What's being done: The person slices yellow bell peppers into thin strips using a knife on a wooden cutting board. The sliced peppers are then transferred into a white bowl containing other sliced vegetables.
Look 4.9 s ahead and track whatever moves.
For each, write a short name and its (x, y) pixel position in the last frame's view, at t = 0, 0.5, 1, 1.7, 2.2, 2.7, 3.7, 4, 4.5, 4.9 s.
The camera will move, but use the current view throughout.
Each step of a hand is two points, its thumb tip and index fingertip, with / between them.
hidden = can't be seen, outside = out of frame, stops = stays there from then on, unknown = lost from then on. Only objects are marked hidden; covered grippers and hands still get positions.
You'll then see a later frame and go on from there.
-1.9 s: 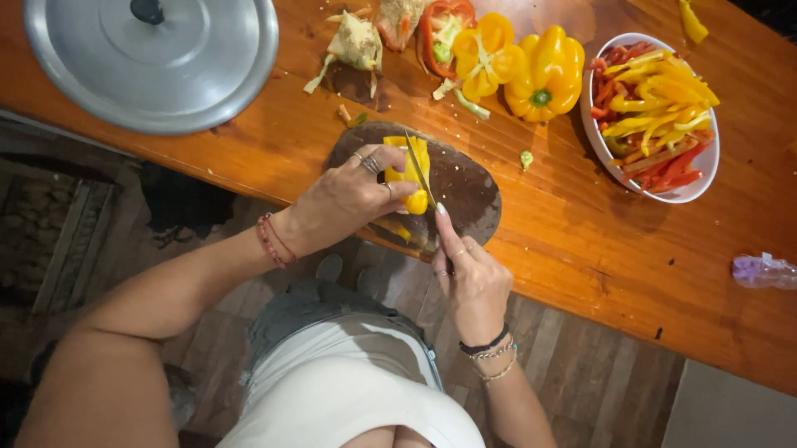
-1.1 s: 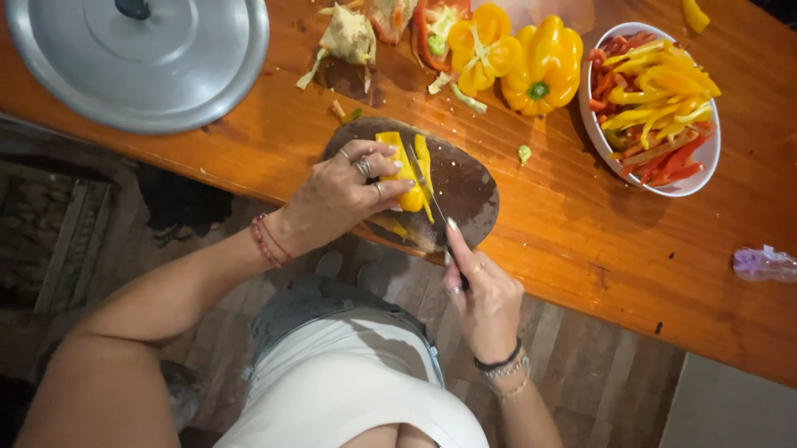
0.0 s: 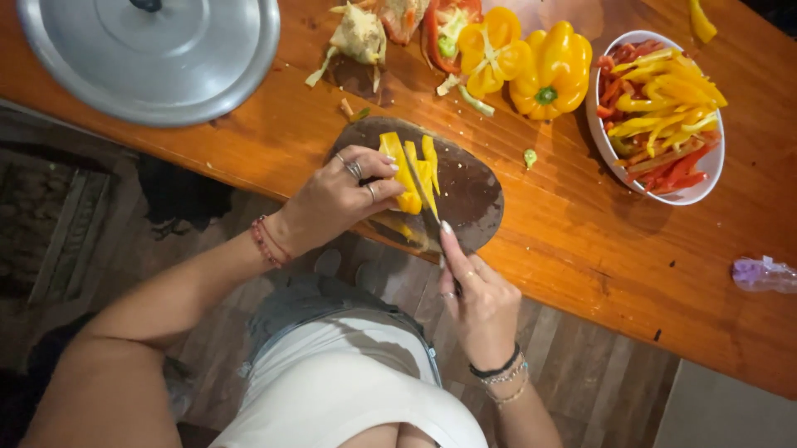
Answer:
black-handled knife: (431, 214) (418, 184) (428, 220) (417, 212) (404, 190) (386, 157) (438, 244) (425, 221) (421, 206) (408, 195)
yellow pepper section cut into strips: (405, 172) (404, 172) (399, 169) (398, 167) (396, 163) (392, 163) (391, 162) (390, 156) (393, 157) (376, 144)
left hand: (403, 200)/(401, 186) (404, 196)/(403, 184) (385, 188)/(387, 179) (380, 179)/(392, 180) (384, 180)/(389, 176) (379, 179)/(391, 175) (393, 184)/(383, 187) (388, 185)/(389, 181) (393, 191)/(393, 160) (354, 150)/(370, 128)
right hand: (454, 266)/(444, 230) (441, 239)/(426, 199) (451, 267)/(437, 232) (438, 259)/(425, 229) (420, 240)/(407, 203) (410, 213)/(397, 176) (452, 289)/(448, 258) (438, 271)/(432, 234) (431, 256)/(425, 218) (418, 245)/(413, 203)

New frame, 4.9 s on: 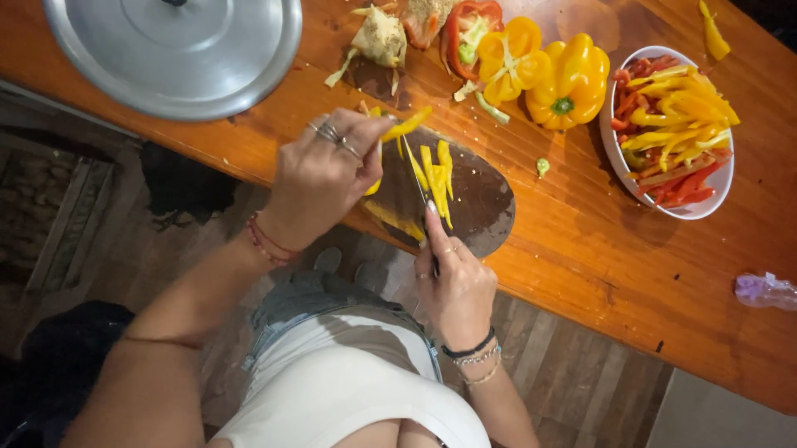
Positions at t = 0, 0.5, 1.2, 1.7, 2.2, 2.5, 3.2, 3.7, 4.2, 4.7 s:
black-handled knife: (423, 199) (439, 212) (428, 212) (419, 193) (434, 236) (426, 219) (445, 269) (484, 281) (435, 242) (410, 205)
yellow pepper section cut into strips: (396, 147) (420, 166) (414, 169) (410, 167) (408, 169) (410, 168) (415, 174) (461, 193) stops
left hand: (373, 153)/(391, 131) (424, 216)/(421, 206) (407, 199)/(403, 193) (413, 197)/(400, 195) (409, 198)/(399, 190) (403, 202)/(399, 195) (390, 194)/(400, 173) (439, 194)/(480, 168) (381, 224)/(381, 193) (391, 215)/(385, 201)
right hand: (431, 248)/(429, 207) (443, 257)/(442, 217) (440, 257)/(435, 223) (435, 241)/(422, 203) (453, 287)/(440, 252) (445, 263)/(435, 233) (470, 313)/(461, 285) (494, 329)/(499, 301) (445, 287)/(446, 253) (423, 254)/(416, 217)

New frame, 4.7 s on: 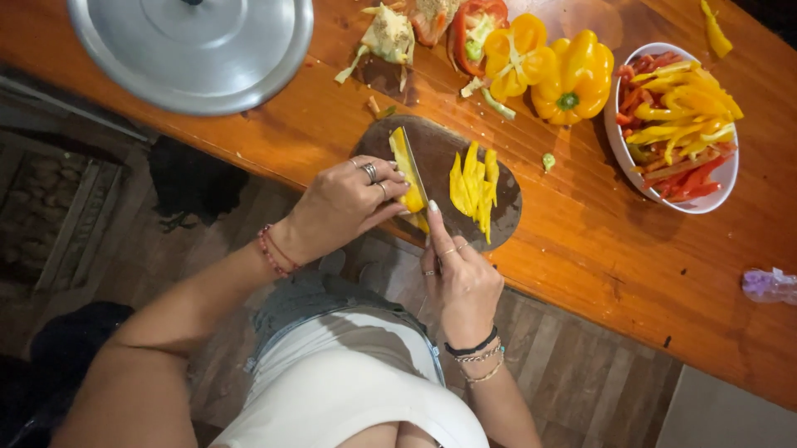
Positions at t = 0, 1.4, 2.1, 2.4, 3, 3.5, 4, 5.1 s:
black-handled knife: (425, 197) (422, 210) (432, 235) (424, 228) (430, 230) (419, 221) (429, 230) (521, 265)
yellow pepper section cut into strips: (473, 187) (473, 187) (473, 187) (473, 187) (473, 187) (473, 187) (473, 187) (500, 188)
left hand: (405, 207)/(399, 194) (408, 204)/(402, 198) (405, 204)/(399, 197) (402, 200)/(392, 203) (407, 197)/(396, 197) (408, 194)/(396, 197) (398, 175)/(391, 170) (492, 193)/(513, 170)
right hand: (437, 246)/(431, 209) (439, 250)/(428, 218) (455, 283)/(443, 254) (448, 271)/(434, 245) (453, 274)/(439, 243) (442, 266)/(427, 234) (452, 276)/(441, 246) (508, 300)/(530, 278)

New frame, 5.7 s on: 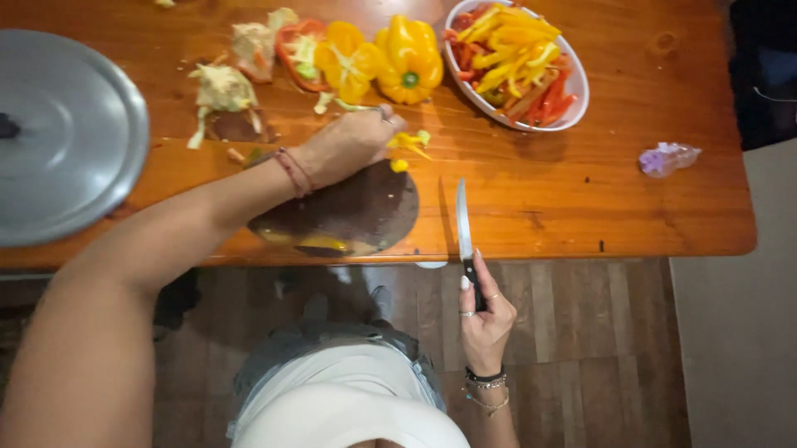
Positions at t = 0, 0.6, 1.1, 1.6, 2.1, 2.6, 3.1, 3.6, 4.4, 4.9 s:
black-handled knife: (466, 246) (591, 231) (609, 226) (636, 147) (625, 132) (602, 186) (447, 211) (362, 201) (369, 215) (372, 233)
yellow pepper section cut into strips: (401, 142) (546, 64) (539, 83) (538, 92) (538, 92) (538, 92) (538, 92) hidden hidden hidden
lobed yellow pepper end piece: (347, 60) (347, 60) (347, 60) (347, 60) (347, 60) (351, 82) (331, 189) (329, 185) (328, 193) (318, 214)
left hand: (390, 139)/(396, 134) (585, 57)/(597, 39) (589, 91)/(585, 48) (574, 121)/(612, 56) (577, 101)/(607, 41) (355, 95)/(354, 43) (341, 157)/(301, 170) (335, 222)/(320, 192) (320, 223)/(315, 199) (318, 258)/(304, 216)
right hand: (467, 282)/(480, 254) (589, 265)/(601, 241) (610, 258)/(621, 235) (635, 180)/(650, 152) (627, 160)/(637, 130) (606, 222)/(617, 193) (467, 248)/(467, 216) (396, 233)/(372, 208) (403, 246)/(379, 221) (402, 264)/(386, 235)

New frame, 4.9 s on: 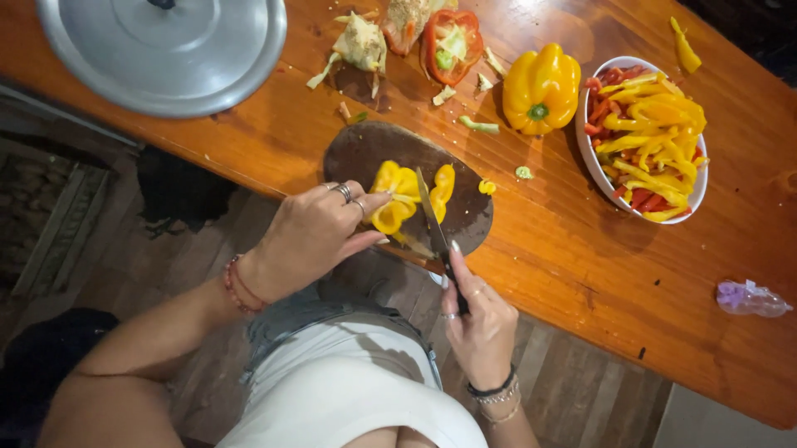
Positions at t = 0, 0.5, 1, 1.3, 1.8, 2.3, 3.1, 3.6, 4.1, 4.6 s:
black-handled knife: (440, 240) (427, 226) (413, 200) (427, 238) (464, 233) (453, 225) (489, 279) (530, 291) (592, 311) (571, 291)
lobed yellow pepper end piece: (394, 197) (399, 196) (396, 195) (374, 152) (332, 102) stops
short yellow pepper slices: (441, 193) (441, 193) (441, 193) (441, 193) (447, 194) (449, 195) (444, 202) (506, 194) (711, 127) hidden
left hand: (379, 240)/(386, 196) (393, 237)/(394, 192) (395, 230)/(399, 198) (386, 182)/(382, 145) (436, 200)/(445, 201) (447, 210)/(436, 204) (406, 202)/(458, 193) (492, 175)/(498, 176) (685, 172)/(719, 152) (510, 141)/(620, 90)
right hand: (453, 283)/(454, 249) (442, 271)/(439, 239) (431, 248)/(419, 214) (445, 281)/(438, 251) (470, 287)/(473, 245) (457, 269)/(455, 230) (489, 324)/(501, 295) (524, 333)/(540, 307) (574, 346)/(600, 327) (557, 326)/(582, 306)

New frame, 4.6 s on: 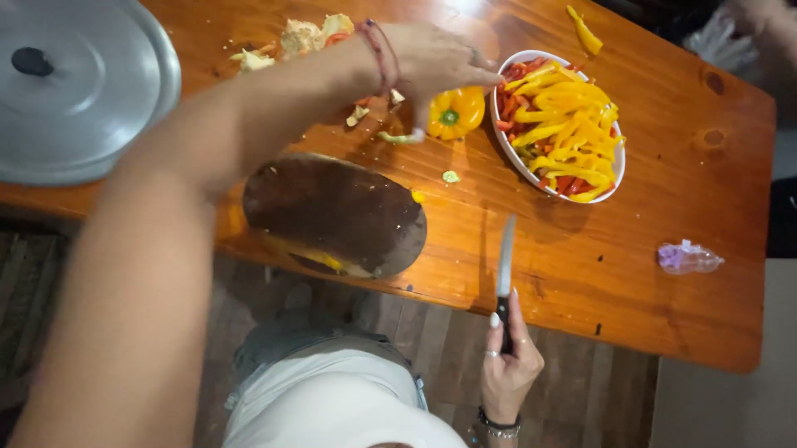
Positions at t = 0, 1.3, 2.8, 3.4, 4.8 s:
black-handled knife: (504, 284) (355, 261) (349, 243) (351, 267) (386, 238)
whole yellow bell pepper: (453, 106) (332, 195) (332, 209) (331, 206) (323, 188)
left hand: (420, 150)/(510, 84) (332, 243)/(329, 156) (323, 250)/(318, 185) (327, 245)/(315, 179) (338, 238)/(301, 168)
right hand: (497, 321)/(516, 297) (358, 313)/(355, 285) (350, 290)/(347, 260) (357, 298)/(351, 270) (406, 283)/(400, 256)

